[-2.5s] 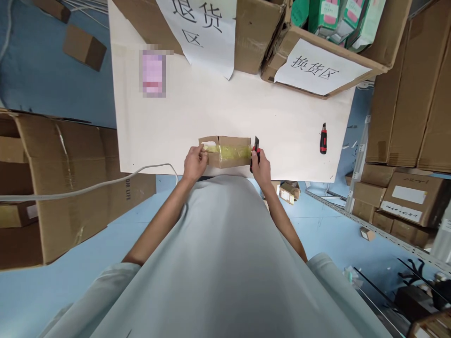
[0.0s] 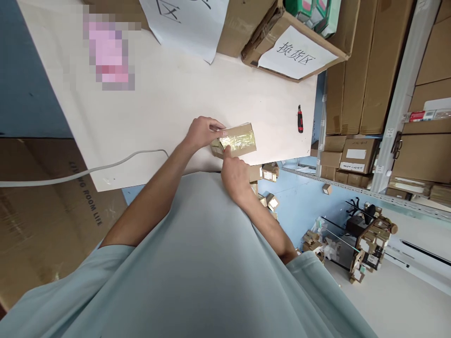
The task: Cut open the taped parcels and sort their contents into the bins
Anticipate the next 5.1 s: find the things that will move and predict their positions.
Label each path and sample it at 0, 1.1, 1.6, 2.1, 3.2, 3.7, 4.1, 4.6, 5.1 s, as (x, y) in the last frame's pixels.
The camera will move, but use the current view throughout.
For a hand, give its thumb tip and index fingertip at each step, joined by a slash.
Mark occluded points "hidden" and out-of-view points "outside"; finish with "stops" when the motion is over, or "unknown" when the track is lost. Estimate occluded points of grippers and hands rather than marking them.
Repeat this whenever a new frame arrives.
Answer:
small taped cardboard parcel: (235, 141) (235, 142) (236, 143) (238, 144) (236, 142) (227, 145) (210, 147) (227, 129) (231, 132)
red and black utility knife: hidden hidden (252, 170) (299, 155) (305, 151) (301, 135) (299, 150) stops
left hand: (229, 135)/(225, 130) (228, 136)/(223, 131) (227, 136)/(222, 132) (253, 143)/(256, 143) (249, 145)/(250, 143) (228, 154)/(230, 148) (199, 159)/(190, 148) (217, 143)/(210, 126) (212, 137)/(219, 134)
right hand: (226, 161)/(228, 146) (230, 165)/(225, 157) (237, 169)/(233, 162) (266, 158)/(265, 148) (263, 161)/(259, 152) (259, 147)/(262, 143) (237, 141)/(236, 143) (247, 132)/(245, 129) (244, 129)/(239, 120)

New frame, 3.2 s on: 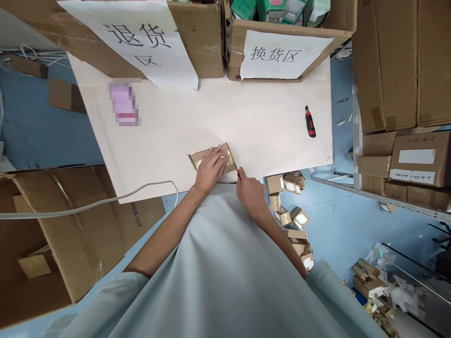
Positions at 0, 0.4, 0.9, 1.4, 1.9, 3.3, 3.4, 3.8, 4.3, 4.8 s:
small taped cardboard parcel: (213, 160) (203, 163) (184, 167) (208, 147) (213, 149) (210, 156) stops
red and black utility knife: (238, 175) (249, 151) (239, 170) stops
clear plastic packing piece: hidden hidden hidden hidden hidden (200, 157) (200, 157) (200, 157) (200, 157) (210, 159)
left hand: (228, 161)/(232, 158) (203, 173)/(208, 166) (168, 181)/(165, 170) (198, 162)/(191, 145) (192, 156)/(201, 152) (203, 156)/(208, 155) (199, 154)/(205, 154) (183, 150)/(186, 144) (187, 163)/(186, 153) (207, 158)/(213, 155)
right hand: (242, 179)/(242, 168) (242, 162)/(249, 156) (212, 158)/(217, 160) (228, 147)/(232, 143) (227, 144)/(223, 135) (216, 157)/(217, 158) (217, 160)/(220, 160) (233, 168)/(236, 166) (233, 156)/(229, 148) (219, 158)/(215, 153)

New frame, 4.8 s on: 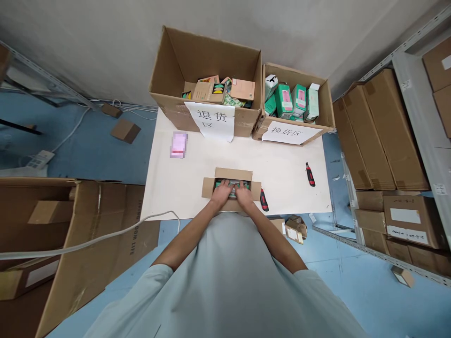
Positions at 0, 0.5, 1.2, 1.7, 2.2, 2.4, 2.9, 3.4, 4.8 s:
small taped cardboard parcel: (232, 191) (232, 191) (232, 191) (232, 191) (232, 191) (232, 191) (229, 191) (226, 203) (257, 204)
green and pink product box: (233, 189) (233, 189) (233, 189) (239, 186) (236, 191) (236, 191) (232, 194) (226, 189) (314, 194)
clear plastic packing piece: (233, 192) (233, 194) (241, 157) (232, 159) stops
left hand: (229, 191)/(233, 189) (227, 195)/(233, 196) (233, 157)/(241, 152) (230, 186)/(235, 182) (230, 192)/(237, 185) (230, 192)/(238, 185) (227, 195)/(235, 185) (229, 188)/(232, 173) (292, 161)/(282, 168)
right hand: (238, 192)/(234, 188) (238, 195)/(233, 193) (244, 160)/(242, 153) (244, 184)/(241, 182) (244, 192)/(240, 191) (244, 192)/(240, 190) (249, 190)/(247, 185) (247, 195)/(252, 185) (295, 208)/(285, 193)

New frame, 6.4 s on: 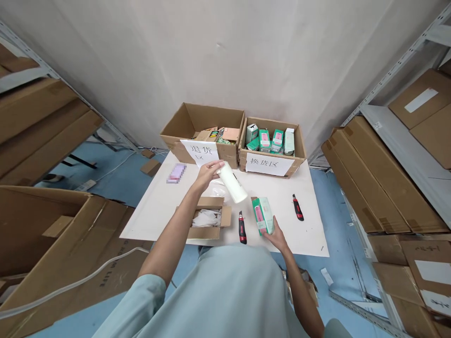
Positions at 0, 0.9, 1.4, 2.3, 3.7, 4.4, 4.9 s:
white cylindrical bottle: (232, 182) (254, 199) (259, 206) (253, 205) (256, 210) (260, 204) (253, 202)
left hand: (225, 163)/(224, 163) (253, 175)/(248, 175) (250, 184)/(253, 183) (244, 183)/(243, 181) (249, 185)/(249, 189) (252, 182)/(253, 181) (249, 183)/(244, 186)
right hand: (261, 230)/(269, 213) (249, 219)/(266, 203) (273, 219)/(255, 223) (252, 226)/(261, 212) (260, 227)/(260, 221) (275, 213)/(258, 218) (257, 217)/(261, 206)

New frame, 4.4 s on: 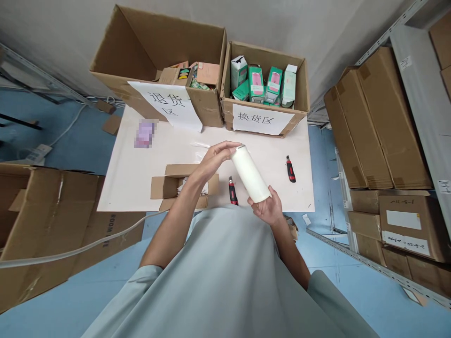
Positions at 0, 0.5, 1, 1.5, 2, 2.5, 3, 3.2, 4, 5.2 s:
green and pink product box: (253, 176) (253, 176) (253, 180) (251, 183) (253, 184) (246, 178) (240, 183) (238, 184) (238, 179) (276, 75)
white cylindrical bottle: (250, 175) (242, 171) (230, 167) (234, 160) (234, 166) (235, 164) hidden hidden hidden hidden
left hand: (238, 149)/(241, 146) (235, 149)/(229, 151) (218, 157)/(212, 156) (226, 149)/(218, 147) (230, 155)/(224, 151) (235, 162)/(235, 154) (234, 166)/(235, 162) (233, 167)/(232, 165) (236, 156)/(237, 158) (253, 113)/(254, 110)
right hand: (267, 183)/(248, 188) (246, 187)/(251, 173) (250, 194)/(260, 185) (260, 196)/(261, 188) (258, 197)/(261, 184) (249, 193)/(254, 181) (241, 200)/(247, 187) (243, 202)/(246, 189) (245, 192)/(247, 176) (278, 96)/(275, 95)

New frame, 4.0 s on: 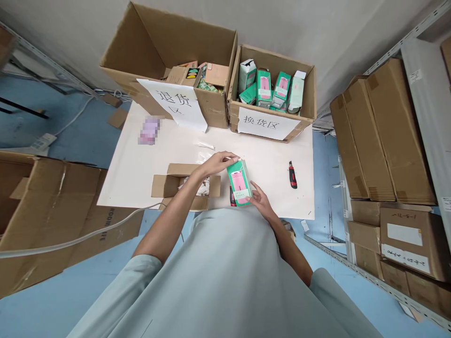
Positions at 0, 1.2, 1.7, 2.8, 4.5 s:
green and pink product box: (240, 182) (284, 81) stops
clear plastic packing piece: (205, 150) (205, 150) (205, 150) (201, 158) (186, 185)
left hand: (240, 160)/(240, 162) (261, 119)/(262, 115) (195, 149)/(194, 148) (196, 157)/(201, 157) (160, 188)/(170, 186)
right hand: (246, 197)/(249, 180) (286, 103)/(283, 102) (218, 162)/(223, 157) (203, 160)/(202, 157) (206, 193)/(210, 191)

